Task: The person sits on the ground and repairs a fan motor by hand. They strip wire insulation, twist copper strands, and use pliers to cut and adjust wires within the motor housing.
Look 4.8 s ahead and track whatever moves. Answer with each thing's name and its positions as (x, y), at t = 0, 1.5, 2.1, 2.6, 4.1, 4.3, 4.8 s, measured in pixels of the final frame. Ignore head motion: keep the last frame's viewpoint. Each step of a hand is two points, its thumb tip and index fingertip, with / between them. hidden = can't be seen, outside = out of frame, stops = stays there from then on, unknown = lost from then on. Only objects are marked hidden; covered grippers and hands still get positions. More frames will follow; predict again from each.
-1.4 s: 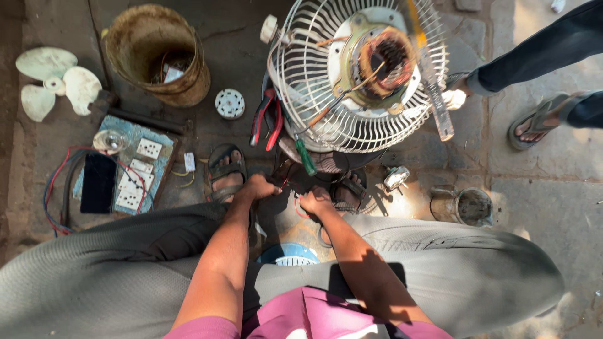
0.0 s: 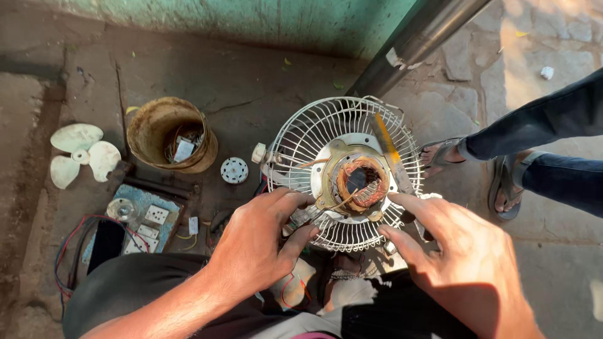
yellow-sleeved motor lead wire: (341, 203) (346, 209) (348, 207) (351, 209) (351, 214) stops
left hand: (313, 232)/(309, 204) (328, 232)/(327, 219) (332, 231)/(332, 226) (337, 233)/(336, 224) (339, 233)/(338, 233) (336, 233)/(334, 235) (339, 230)/(339, 231)
right hand: (388, 232)/(398, 196) (375, 229)/(371, 211) (393, 220)/(394, 193) (364, 269)/(361, 241) (369, 238)/(365, 216) (368, 238)/(365, 215) (368, 231)/(368, 217)

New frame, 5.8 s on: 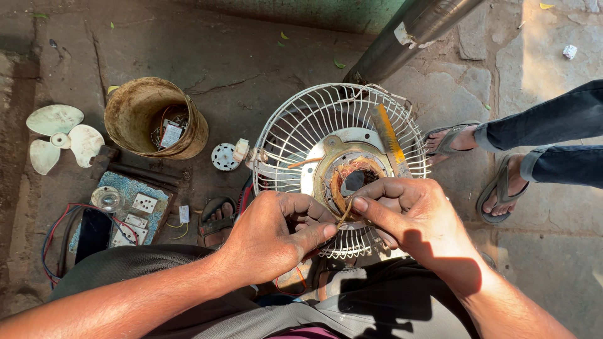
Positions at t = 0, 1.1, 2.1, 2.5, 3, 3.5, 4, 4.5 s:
left hand: (331, 233)/(328, 233) (328, 225)/(326, 225) (334, 227)/(332, 224) (334, 224)/(333, 223) (331, 225)/(329, 222) (329, 223)/(327, 225) (334, 221)/(331, 222) (333, 217)/(332, 221)
right hand: (359, 203)/(352, 208) (345, 256)/(346, 245) (340, 245)/(339, 242) (339, 243)/(342, 242) (339, 245)/(345, 241) (379, 211)/(374, 192) (370, 209)/(361, 196) (369, 210)/(358, 195)

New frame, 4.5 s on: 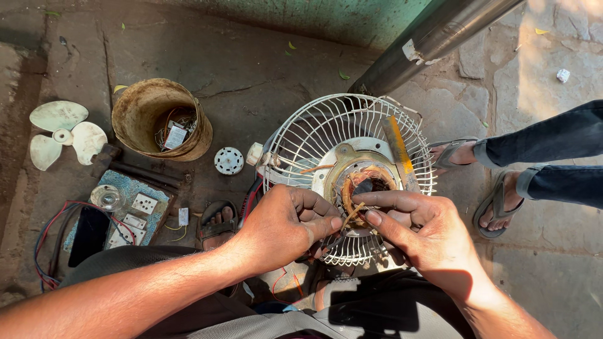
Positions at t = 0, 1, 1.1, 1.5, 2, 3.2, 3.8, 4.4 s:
left hand: (338, 225)/(336, 228) (335, 222)/(334, 227) (335, 222)/(334, 226) (333, 222)/(334, 226) (334, 223)/(333, 225) (338, 224)/(334, 223) (332, 224)/(331, 218) (308, 175)/(309, 157)
right hand: (373, 219)/(362, 204) (391, 221)/(386, 205) (390, 220)/(385, 206) (391, 224)/(383, 210) (380, 227)/(373, 209) (364, 234)/(372, 216) (373, 234)/(375, 213) (397, 210)/(400, 191)

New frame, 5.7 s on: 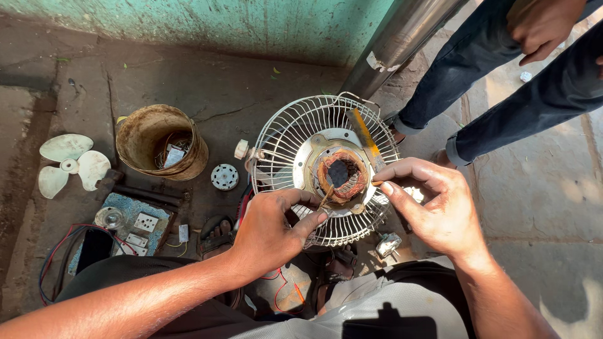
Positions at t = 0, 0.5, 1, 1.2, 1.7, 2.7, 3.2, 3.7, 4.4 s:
short orange insulation sleeve: (379, 184) (373, 181) (369, 179) (367, 187) (355, 198) (372, 184) (362, 208) (329, 255) (153, 196)
yellow-sleeved motor lead wire: (325, 200) (333, 193) (344, 189) (346, 189) (348, 189) (339, 196) (333, 200) stops
left hand: (324, 216)/(318, 202) (331, 211)/(331, 207) (344, 207)/(343, 204) (349, 206)/(347, 197) (349, 207)/(348, 205) (343, 213)/(342, 203) (320, 225)/(316, 206) (319, 272)/(317, 256) (118, 222)/(117, 217)
right hand: (383, 187)/(377, 176) (383, 189)/(373, 173) (382, 188)/(377, 165) (385, 189)/(369, 176) (362, 206)/(362, 190) (380, 188)/(381, 178) (374, 213)/(383, 207) (337, 261)/(338, 249) (252, 268)/(264, 239)

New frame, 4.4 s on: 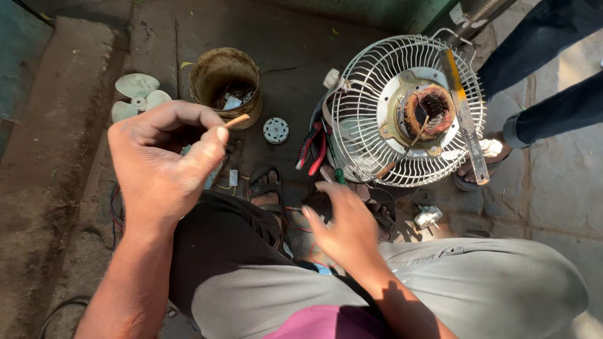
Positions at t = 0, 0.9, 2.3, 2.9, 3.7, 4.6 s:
red-handled pliers: (314, 146) (298, 159) (274, 148) (276, 147) (275, 156) (295, 157)
short orange insulation sleeve: (236, 121) (243, 112) (255, 115) (261, 123) (264, 133) (246, 136)
left hand: (223, 126)/(220, 123) (228, 116)/(224, 113) (252, 124)/(245, 128) (261, 127)/(252, 130) (260, 138)/(256, 139) (240, 136)/(238, 133)
right hand: (307, 210)/(321, 184) (304, 168)/(303, 163) (281, 190)/(279, 150) (285, 186)/(274, 180) (280, 195)/(274, 195) (248, 176)/(260, 158)

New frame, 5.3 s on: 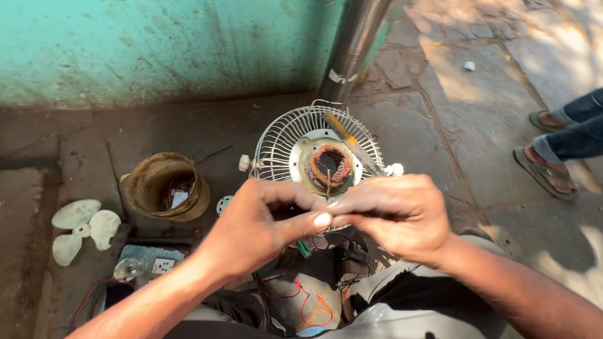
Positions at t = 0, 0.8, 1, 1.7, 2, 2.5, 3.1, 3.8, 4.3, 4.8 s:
short orange insulation sleeve: (330, 203) (357, 180) (348, 186) (350, 192) (350, 192) (351, 192) (350, 191) (347, 191) (348, 188) hidden
yellow-sleeved motor lead wire: (328, 183) (330, 196) (331, 196) (339, 187) stops
left hand: (319, 226)/(322, 219) (332, 212)/(327, 207) (333, 211)/(328, 208) (339, 201)/(335, 199) (339, 201)/(336, 199) (340, 200)/(337, 200) (341, 198)/(338, 199) stops
right hand: (349, 216)/(342, 204) (366, 182)/(360, 171) (360, 186)/(355, 178) (361, 192)/(358, 183) (362, 192)/(358, 183) (363, 192)/(358, 183) (363, 191)/(358, 178) (358, 193)/(352, 180) (357, 192)/(353, 178) (353, 195)/(349, 181)

